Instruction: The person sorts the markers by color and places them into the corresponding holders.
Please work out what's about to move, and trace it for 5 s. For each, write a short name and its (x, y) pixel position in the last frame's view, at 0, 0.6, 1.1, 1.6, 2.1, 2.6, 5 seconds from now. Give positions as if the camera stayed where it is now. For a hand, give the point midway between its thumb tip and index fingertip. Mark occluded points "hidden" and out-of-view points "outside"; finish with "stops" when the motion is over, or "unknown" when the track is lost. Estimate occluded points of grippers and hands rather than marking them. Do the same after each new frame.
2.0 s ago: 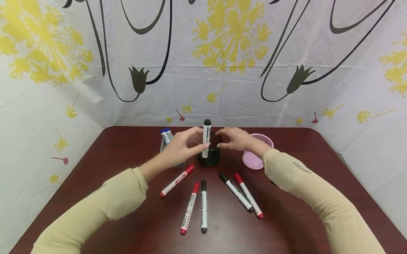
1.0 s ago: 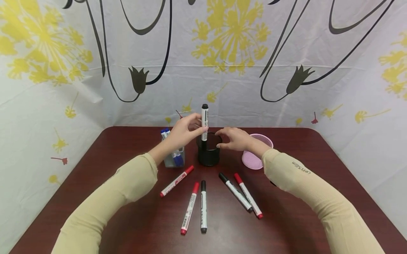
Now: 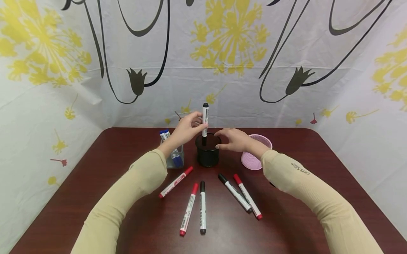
black-capped white marker: (205, 124) (205, 144) (210, 144) stops
black-capped white marker: (203, 207) (203, 207) (203, 207) (203, 207) (203, 207) (203, 207) (211, 219)
left hand: (210, 121) (209, 127) (203, 132) (203, 154) (212, 186) (214, 202) (214, 215)

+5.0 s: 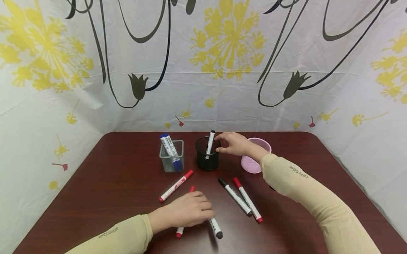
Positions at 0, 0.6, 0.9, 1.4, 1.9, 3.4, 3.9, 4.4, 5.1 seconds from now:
black-capped white marker: (211, 220) (213, 215) (215, 212) (215, 203) (213, 189) (213, 157) (209, 146) (208, 141) (206, 134)
left hand: (215, 216) (218, 217) (221, 214) (221, 204) (219, 190) (218, 158) (215, 146) (213, 141) (211, 133)

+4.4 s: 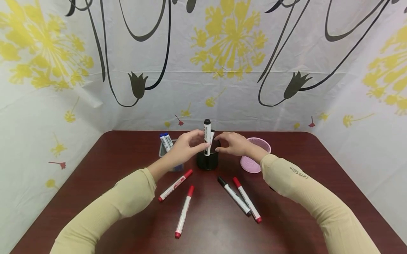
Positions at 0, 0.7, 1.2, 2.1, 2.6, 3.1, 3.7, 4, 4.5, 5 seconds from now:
black-capped white marker: (207, 141) (206, 134) (206, 131) (205, 127) (206, 128) (204, 152) stops
left hand: (213, 141) (211, 133) (210, 130) (210, 123) (210, 126) (207, 129) (209, 142) (217, 156) (230, 184) (234, 196)

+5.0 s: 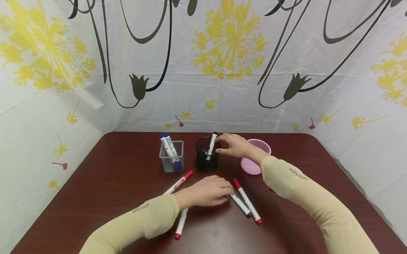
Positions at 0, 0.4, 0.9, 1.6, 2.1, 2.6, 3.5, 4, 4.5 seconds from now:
black-capped white marker: (235, 198) (236, 199) (236, 200) (232, 209) (229, 214) (229, 222) (229, 207) (221, 182) (214, 161)
left hand: (234, 197) (234, 202) (236, 202) (234, 208) (231, 213) (233, 222) (232, 209) (226, 184) (220, 162)

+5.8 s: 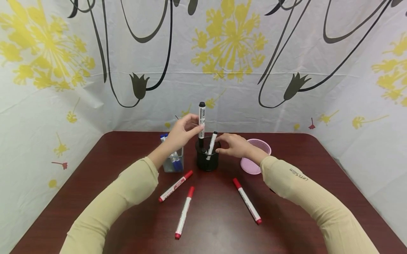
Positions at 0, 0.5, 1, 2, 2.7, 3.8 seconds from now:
black-capped white marker: (202, 125) (199, 121) (203, 121) (202, 147) stops
red-capped white marker: (176, 186) (176, 186) (176, 186) (176, 186) (176, 186) (174, 194)
left hand: (207, 124) (204, 119) (208, 119) (202, 134) (188, 176) (180, 195)

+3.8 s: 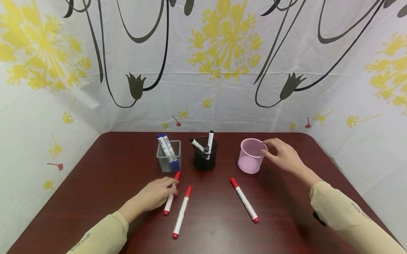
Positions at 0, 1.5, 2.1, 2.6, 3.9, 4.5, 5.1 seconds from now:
red-capped white marker: (172, 193) (180, 194) (194, 191) (205, 187) (232, 152) (242, 142) (249, 133)
left hand: (178, 195) (184, 195) (202, 192) (212, 189) (238, 153) (248, 143) (255, 133)

